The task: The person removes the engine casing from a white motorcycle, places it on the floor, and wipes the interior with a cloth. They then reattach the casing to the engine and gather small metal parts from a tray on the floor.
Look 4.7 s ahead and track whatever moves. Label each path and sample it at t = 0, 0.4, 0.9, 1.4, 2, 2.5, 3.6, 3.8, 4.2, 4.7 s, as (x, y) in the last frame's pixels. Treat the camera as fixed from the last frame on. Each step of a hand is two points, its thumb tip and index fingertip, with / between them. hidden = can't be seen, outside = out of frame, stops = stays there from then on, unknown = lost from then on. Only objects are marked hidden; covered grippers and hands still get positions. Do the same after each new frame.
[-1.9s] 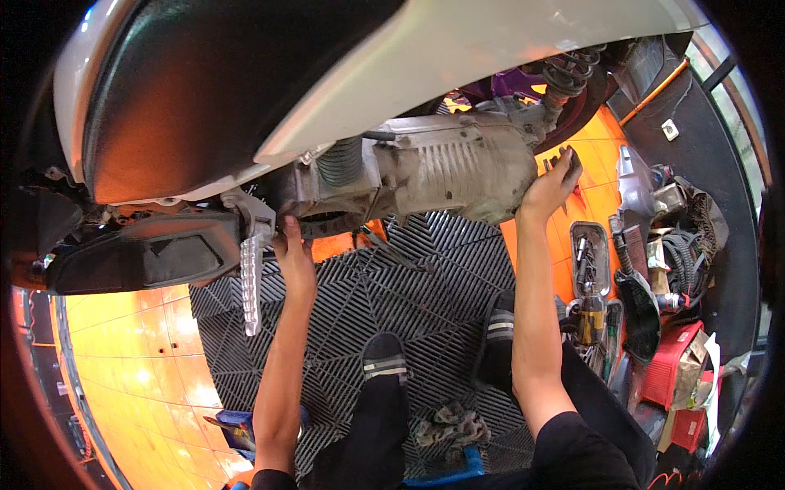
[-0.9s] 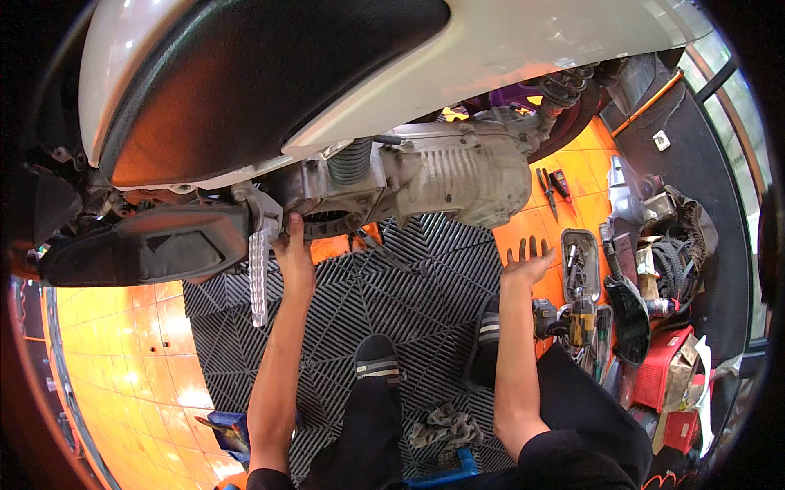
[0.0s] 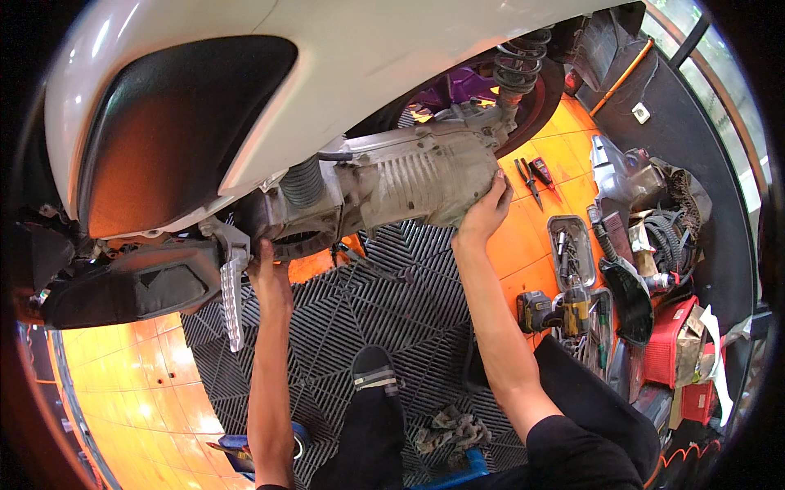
grey metal engine casing: (386, 190) (376, 195) (376, 197) (381, 212) (378, 203) (387, 193) (380, 191) stops
left hand: (264, 239)/(264, 226) (268, 239)/(265, 229) (268, 242)/(269, 233) (271, 253)/(263, 241) (269, 246)/(262, 242) (293, 253)/(283, 238) (266, 239)/(266, 233) (266, 236)/(263, 228) (268, 241)/(262, 235) (267, 236)/(267, 230)
right hand: (502, 175)/(491, 171) (505, 173)/(496, 168) (502, 175)/(495, 168) (503, 181)/(497, 175) (488, 188)/(511, 172) (273, 279)/(267, 272) (492, 200)/(484, 194) (507, 174)/(481, 163) (539, 218)/(519, 211) (532, 196)/(521, 181)

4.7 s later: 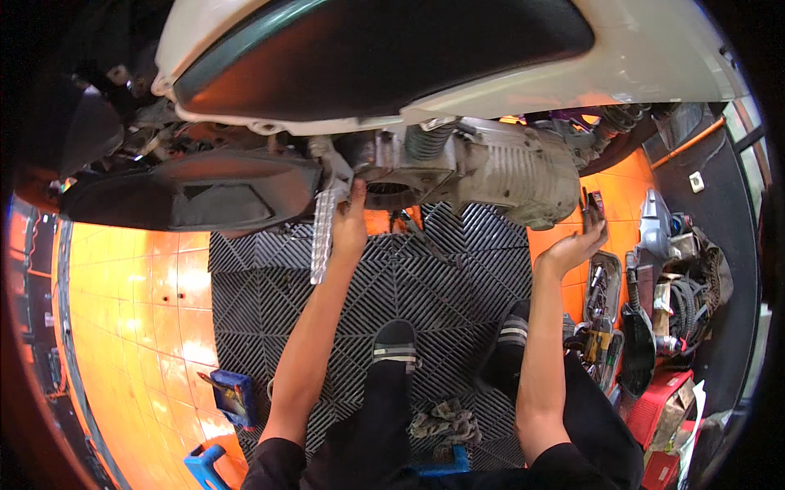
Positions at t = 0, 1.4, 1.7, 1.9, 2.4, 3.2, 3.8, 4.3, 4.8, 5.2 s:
grey metal engine casing: (472, 171) hidden hidden (484, 140) (464, 143) (437, 128) (458, 149) (453, 147) (457, 150) (464, 155)
yellow and black impact driver: (591, 345) (591, 345) (591, 345) (591, 345) (591, 345) (591, 345) (591, 345) (588, 339) (597, 339) (638, 332)
small metal parts tray: (602, 287) (602, 287) (602, 287) (602, 287) (602, 287) (611, 292) (599, 278) (573, 279) stops
left hand: (355, 181)/(349, 176) (409, 170)/(383, 164) (411, 179)/(394, 175) (434, 195)/(418, 194) (375, 208)/(370, 187) (325, 191)/(300, 160) (344, 213)/(312, 175) (330, 217)/(307, 173) (346, 229)/(310, 185) (346, 231)/(311, 187)

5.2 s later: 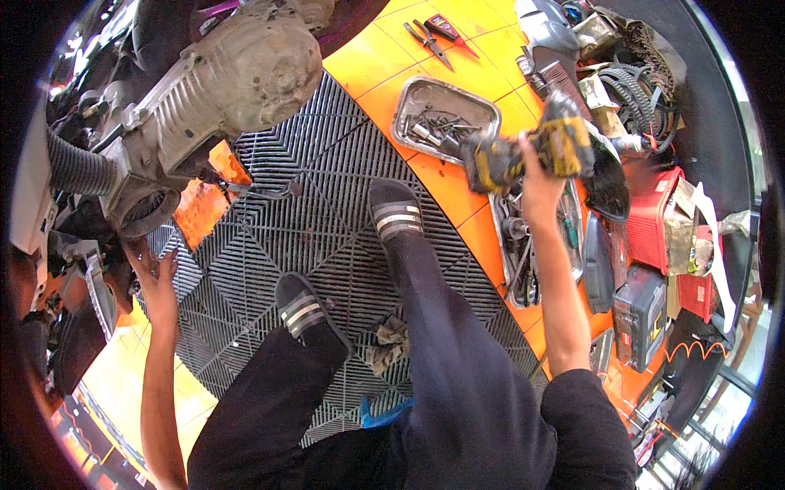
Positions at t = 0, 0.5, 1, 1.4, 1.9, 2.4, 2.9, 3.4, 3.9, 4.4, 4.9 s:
yellow and black impact driver: (540, 149) (551, 99) (553, 109) (541, 110) stops
handful of metal bolts: hidden hidden hidden hidden hidden (358, 190) (263, 266) (263, 265) (263, 272) (262, 271) (262, 251)
left hand: (165, 256)/(130, 246) (160, 262)/(124, 248) (167, 256)/(129, 243) (170, 258)/(129, 245) (171, 268)/(137, 250) (244, 273)/(243, 251) (271, 264)/(287, 263) (270, 269)/(278, 265) (271, 278)/(269, 273) (259, 254)/(268, 263) (237, 228)/(266, 226)
right hand: (518, 142)/(529, 136) (522, 90)/(544, 86) (531, 122)/(544, 124) (417, 138)/(410, 128) (442, 125)/(443, 114) (360, 191)/(359, 188) (408, 153)/(410, 149) (427, 134)/(428, 131) (419, 135)/(421, 131) (417, 140)/(419, 130) (279, 244)/(277, 230)

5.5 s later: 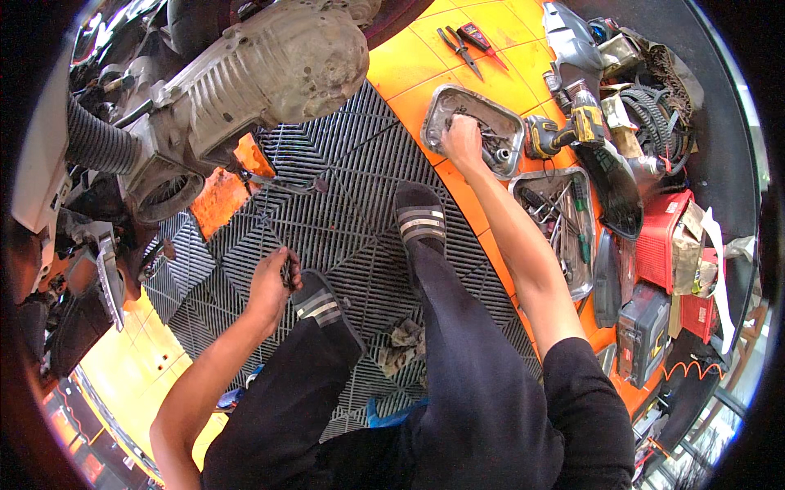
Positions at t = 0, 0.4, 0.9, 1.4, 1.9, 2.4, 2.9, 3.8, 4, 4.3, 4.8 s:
handful of metal bolts: (288, 271) (294, 266) (285, 257) (296, 276) (295, 279) (292, 269) (288, 255) (297, 265) (294, 259) (284, 258) (283, 254)
left hand: (283, 247)/(295, 259) (286, 244)/(301, 255) (279, 230)/(295, 238) (297, 250)/(307, 264) (297, 254)/(306, 267) (287, 248)/(303, 255) (282, 231)/(293, 242) (298, 254)/(303, 246) (294, 254)/(300, 246) (276, 240)/(294, 244) (282, 229)/(295, 241)
right hand: (447, 127)/(449, 129) (447, 135)/(449, 130) (329, 214)/(327, 204) (447, 123)/(449, 123) (452, 128)/(456, 119) (398, 154)/(404, 149) (388, 169)/(391, 163) (468, 144)/(471, 134) (473, 144)/(476, 135) (390, 183)/(386, 176) (438, 163)/(438, 150)

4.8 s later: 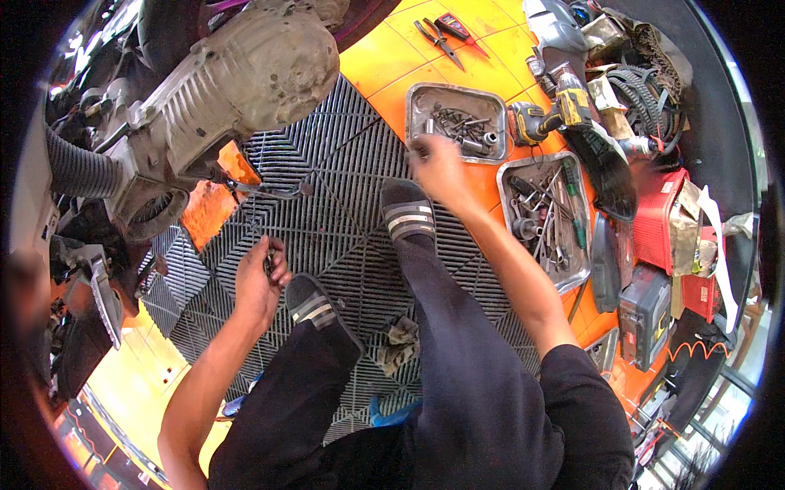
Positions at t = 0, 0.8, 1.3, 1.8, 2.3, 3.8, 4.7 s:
handful of metal bolts: (270, 262) (288, 275) (284, 270) (267, 264) (285, 279) (277, 277) (271, 270)
left hand: (267, 237)/(281, 248) (284, 250)/(294, 266) (275, 247)/(293, 255) (258, 235)/(272, 261) (280, 247)/(289, 272) (271, 248)/(279, 271) (260, 238)/(275, 253)
right hand: (420, 157)/(419, 144) (451, 144)/(451, 138) (384, 169)/(386, 158) (381, 165)/(385, 160) (460, 129)/(457, 116) (477, 141)/(477, 140) (306, 240)/(297, 227)

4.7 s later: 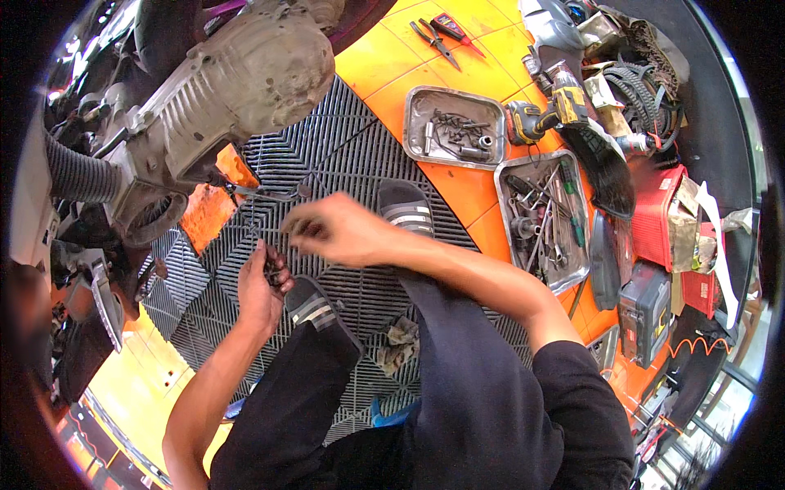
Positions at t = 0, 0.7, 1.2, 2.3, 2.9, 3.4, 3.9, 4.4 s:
handful of metal bolts: (272, 271) (280, 281) (267, 248) (272, 290) stops
left hand: (261, 239)/(276, 253) (269, 248)/(282, 266) (246, 224)/(271, 225) (265, 261)/(272, 276) (265, 266)/(273, 282) unknown
right hand: (306, 240)/(298, 227) (452, 148)/(456, 137) (277, 250)/(277, 233) (496, 149)/(502, 141) (491, 148)/(496, 136) (479, 129)/(482, 116) (470, 136)/(474, 124) (468, 138)/(465, 125)

